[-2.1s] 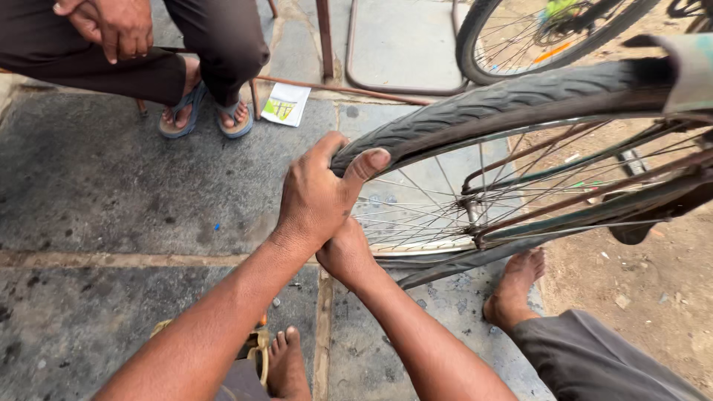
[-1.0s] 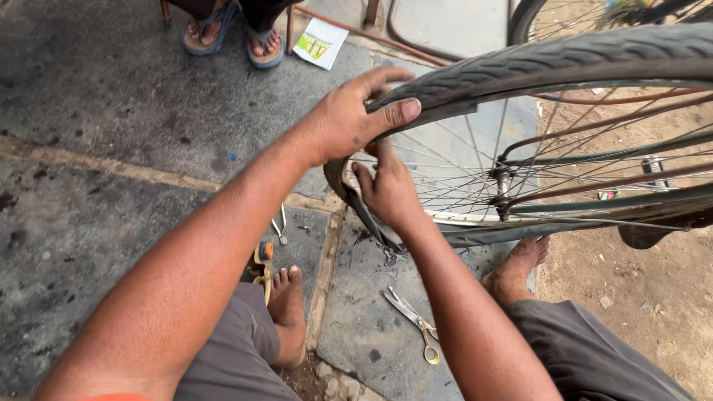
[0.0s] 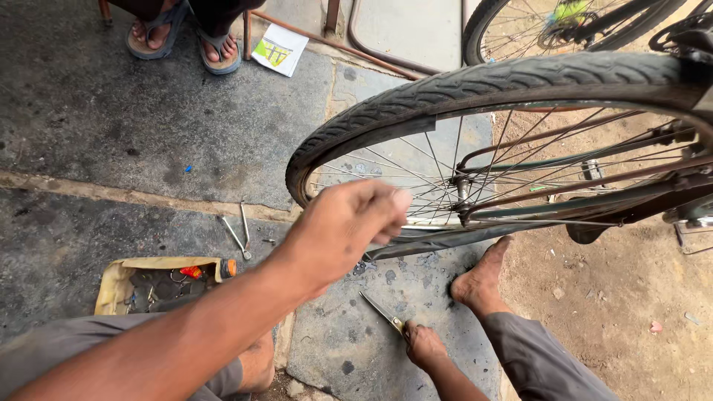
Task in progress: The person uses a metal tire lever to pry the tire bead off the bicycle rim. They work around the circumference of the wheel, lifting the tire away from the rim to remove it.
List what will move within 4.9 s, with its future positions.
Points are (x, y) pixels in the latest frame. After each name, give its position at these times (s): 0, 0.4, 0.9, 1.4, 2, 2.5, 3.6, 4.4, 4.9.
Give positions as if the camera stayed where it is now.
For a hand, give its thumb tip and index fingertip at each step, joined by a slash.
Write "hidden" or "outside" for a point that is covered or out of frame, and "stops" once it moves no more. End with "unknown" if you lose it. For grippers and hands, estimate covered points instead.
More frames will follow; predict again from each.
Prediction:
bicycle wheel with black tire: (468, 167) (477, 167) (470, 166) (464, 163) (462, 159) (463, 158) (459, 155) (456, 155) (446, 155)
brass-handled scissors: (394, 322) (454, 296) (548, 146) (544, 112) (524, 90) (512, 83) (471, 83) (438, 89) (432, 88)
strip of black rubber: (396, 131) (410, 133) (409, 133) (407, 129) (409, 122) (399, 122) (410, 125) (410, 126) (402, 126)
left hand: (407, 195)/(410, 212) (420, 128)/(427, 131) (422, 130)/(426, 125) (422, 128)/(427, 116) (408, 125)/(421, 122) (394, 126)/(407, 122) (384, 127)/(395, 120) (381, 128)/(395, 119) (368, 131)/(382, 122)
right hand: (412, 343)/(410, 333) (486, 335)/(482, 312) (598, 210)/(587, 178) (585, 140)/(576, 118) (572, 136)/(584, 100) (565, 125)/(573, 82) (529, 121)/(547, 73) (482, 129)/(502, 75) (476, 127)/(504, 74)

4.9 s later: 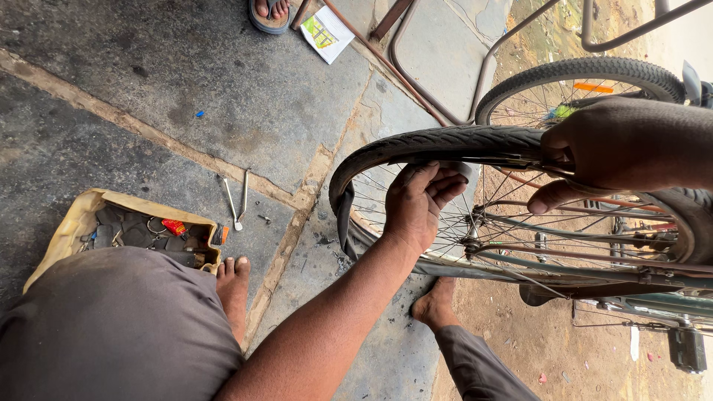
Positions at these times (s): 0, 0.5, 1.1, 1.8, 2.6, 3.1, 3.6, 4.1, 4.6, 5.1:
bicycle wheel with black tire: (479, 212) (480, 212) (481, 213) (481, 211) (476, 214) (477, 211) (477, 211) (477, 211) (473, 217) (442, 216)
brass-handled scissors: (524, 164) (523, 164) (513, 164) (495, 157) (486, 160) (482, 155) (464, 166) (372, 326) (300, 335) (306, 334)
strip of black rubber: (462, 173) (456, 171) (439, 169) (417, 186) (415, 195) (413, 192) (412, 193) (266, 320) hidden hidden
grey rubber inner tube: (446, 268) (446, 268) (446, 268) (446, 268) (446, 268) (446, 268) (446, 268) (446, 268) (446, 268) (460, 256)
left hand: (435, 164)/(447, 161) (427, 163)/(439, 158) (420, 162)/(429, 158) (416, 159)/(428, 157) (421, 163)/(430, 161) (419, 163)/(429, 164) (423, 171)/(430, 177) (311, 249)/(287, 243) (413, 148)/(390, 125) (396, 214)/(403, 201)
right hand: (541, 210)/(569, 178) (544, 211)/(572, 178) (530, 208)/(559, 179) (501, 201)/(539, 176) (498, 201)/(535, 182) (499, 201)/(532, 175) (482, 212)/(515, 179) (377, 369)/(393, 341) (308, 308)/(306, 296) (345, 239)/(365, 220)

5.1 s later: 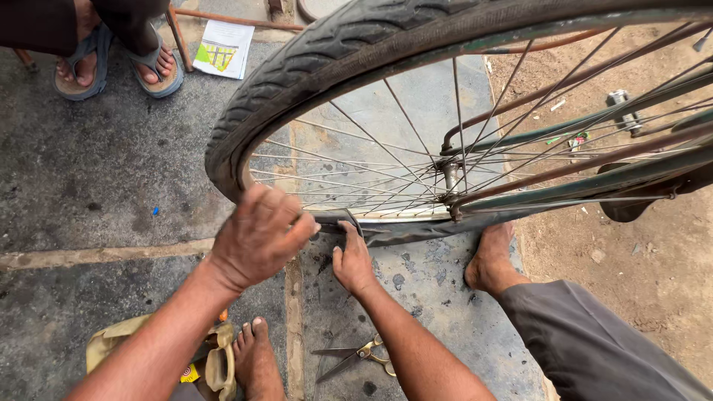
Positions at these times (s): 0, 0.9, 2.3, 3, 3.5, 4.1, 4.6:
bicycle wheel with black tire: (457, 145) (449, 148) (458, 145) (459, 158) (456, 162) stops
grey rubber inner tube: (390, 233) (415, 235) (393, 231) (385, 239) (382, 260) (380, 263) (380, 253)
left hand: (303, 227)/(295, 213) (280, 233)/(287, 219) (281, 198)/(237, 142) (328, 156)/(274, 138) (346, 167)/(293, 105) (323, 176)/(280, 123) (290, 171)/(282, 159)
right hand: (338, 249)/(345, 219) (340, 248)/(331, 227) (297, 227)/(295, 196) (320, 263)/(316, 238) (298, 253)/(288, 236) (281, 261)/(269, 230) (267, 238)/(279, 221)

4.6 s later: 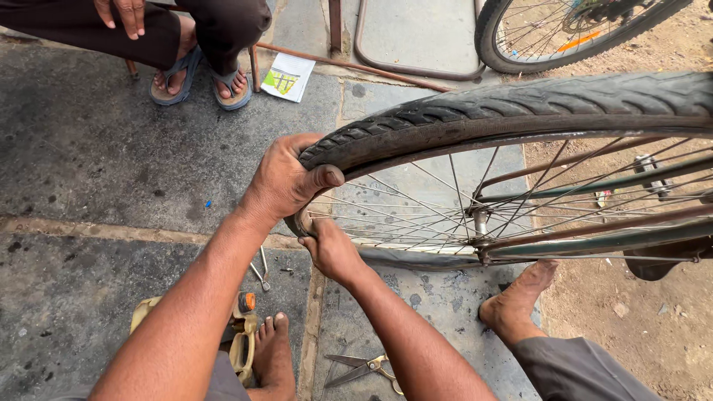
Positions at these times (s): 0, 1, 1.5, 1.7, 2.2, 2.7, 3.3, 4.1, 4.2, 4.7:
bicycle wheel with black tire: (481, 192) (485, 191) (479, 189) (479, 185) (480, 189) (484, 187) (491, 201) (517, 208) (510, 195) (498, 198)
grey rubber inner tube: (407, 261) (402, 258) (398, 257) (397, 255) (400, 256) (403, 256) (386, 262) hidden hidden hidden
left hand: (339, 182)/(328, 171) (336, 199)/(306, 181) (331, 286)/(352, 259) (300, 258)/(316, 239) (306, 258)/(308, 238) (301, 222)/(285, 181) (333, 237)/(324, 132) (336, 246)/(391, 218) (319, 241)/(339, 215) (307, 235)/(339, 213)
right hand: (300, 240)/(313, 227) (364, 276)/(367, 248) (344, 272)/(350, 245) (346, 275)/(346, 249) (324, 262)/(322, 253) (313, 261)/(323, 232) (298, 247)/(300, 245) (309, 259)/(323, 240) (307, 257)/(313, 247) (313, 254)/(308, 246)

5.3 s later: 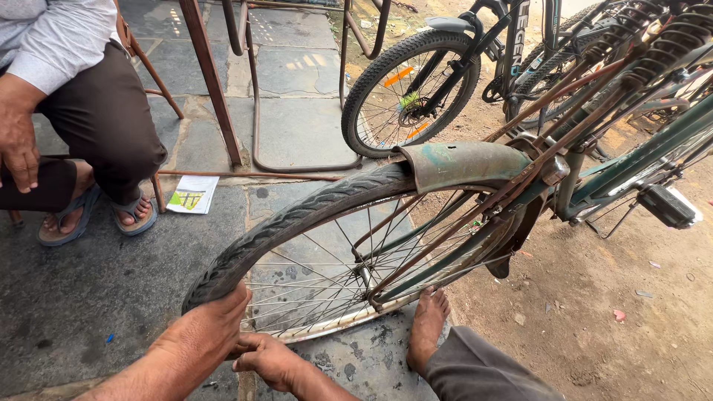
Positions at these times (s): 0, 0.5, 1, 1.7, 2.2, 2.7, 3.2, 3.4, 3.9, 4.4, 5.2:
left hand: (205, 348)/(220, 310) (211, 352)/(227, 309) (197, 353)/(221, 316) (230, 306)/(216, 263) (265, 283)/(245, 224) (235, 278)/(249, 248) (227, 291)/(252, 259) (240, 294)/(251, 265) (228, 272)/(214, 250) (232, 278)/(215, 246) (139, 268)/(187, 250)
right hand: (237, 369)/(221, 353) (228, 363)/(217, 356) (219, 358)/(215, 350) (227, 337)/(217, 324) (239, 306)/(240, 295) (206, 313)/(220, 279) (200, 309)/(203, 297) (187, 306)/(196, 297) (198, 314)/(202, 302) (196, 345)/(212, 325) (220, 344)/(218, 330)

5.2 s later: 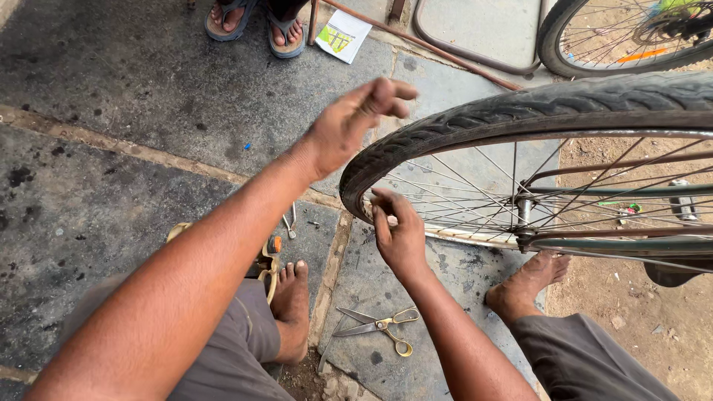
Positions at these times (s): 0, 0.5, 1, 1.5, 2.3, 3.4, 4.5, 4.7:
bicycle wheel with black tire: (526, 180) (531, 185) (531, 185) (531, 185) (540, 177) (533, 189) (542, 189) (543, 194)
metal tire lever: (287, 226) (278, 206) (296, 209) (362, 225) (371, 198) (318, 218) (375, 213) (356, 216)
left hand: (383, 99)/(402, 102) (284, 213)/(284, 213) (281, 213)/(288, 212) (352, 244)/(323, 219) (390, 170)/(396, 120) (409, 168)/(387, 135) (470, 172)/(437, 140) (471, 178)/(439, 151)
right hand: (375, 209)/(376, 195) (338, 301)/(333, 298) (347, 274)/(345, 272) (366, 240)/(364, 245) (355, 206)/(343, 210) (314, 195)/(308, 201) (367, 219)/(359, 233) (340, 225)/(329, 235)

